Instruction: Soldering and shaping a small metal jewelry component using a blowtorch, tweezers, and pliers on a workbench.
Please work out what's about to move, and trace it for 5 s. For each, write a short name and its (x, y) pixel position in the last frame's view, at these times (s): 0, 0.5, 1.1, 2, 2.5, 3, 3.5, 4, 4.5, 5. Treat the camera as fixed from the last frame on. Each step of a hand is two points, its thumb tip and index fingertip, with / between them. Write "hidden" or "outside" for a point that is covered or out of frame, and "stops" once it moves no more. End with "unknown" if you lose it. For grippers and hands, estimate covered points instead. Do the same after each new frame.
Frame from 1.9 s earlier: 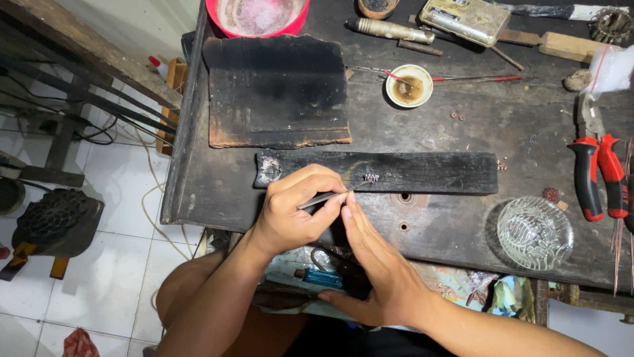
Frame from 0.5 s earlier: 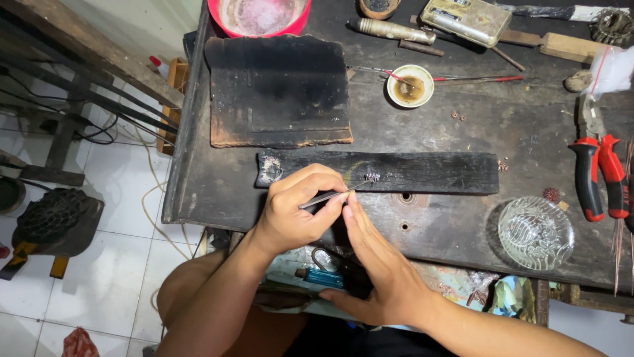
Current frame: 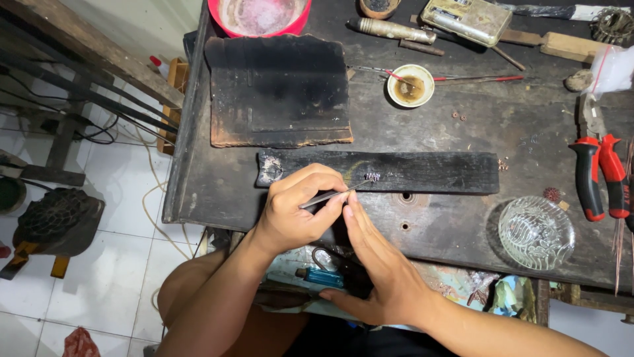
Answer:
metal tweezers: (333, 195) (334, 195) (334, 195) (333, 195) (333, 195) (344, 227) stops
gas blowtorch: hidden hidden hidden hidden hidden hidden hidden hidden (72, 217) (276, 250)
left hand: (341, 198)/(341, 189) (342, 197)/(342, 189) (341, 198)/(341, 190) (341, 198)/(341, 190) (341, 199)/(340, 191) (345, 231)/(346, 226) (301, 227)/(299, 217) (173, 127)/(185, 128) (101, 240)/(113, 226) (297, 325)/(309, 308)
right hand: (328, 296)/(344, 209) (329, 297)/(345, 209) (329, 296)/(344, 209) (328, 296)/(344, 209) (327, 297)/(343, 210) (345, 305)/(353, 278) (337, 321)/(337, 308) outside outside/(289, 334) (316, 335)/(310, 332)

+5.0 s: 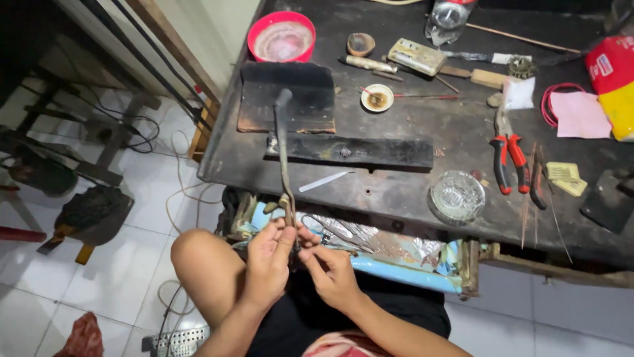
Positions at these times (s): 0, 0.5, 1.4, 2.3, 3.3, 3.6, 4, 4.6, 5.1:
metal tweezers: (325, 180) (325, 180) (325, 180) (325, 180) (346, 199) (387, 216) (405, 165) (387, 168) (387, 168)
gas blowtorch: (285, 178) (289, 197) (395, 237) (356, 226) (326, 208) (329, 210) (329, 209) (330, 207) (332, 205)
blue lighter: hidden hidden (345, 205) hidden (306, 228) stops
left hand: (292, 231)/(302, 226) (298, 232)/(307, 226) (339, 225)/(349, 213) (320, 244)/(311, 223) (319, 251)/(318, 239) stops
right hand: (304, 256)/(300, 256) (300, 258)/(312, 237) (362, 296)/(393, 257) (328, 289)/(355, 244) (335, 215)/(334, 215) (390, 241)/(407, 205) (407, 190)/(414, 191) (404, 186)/(404, 175) (403, 186)/(403, 178)

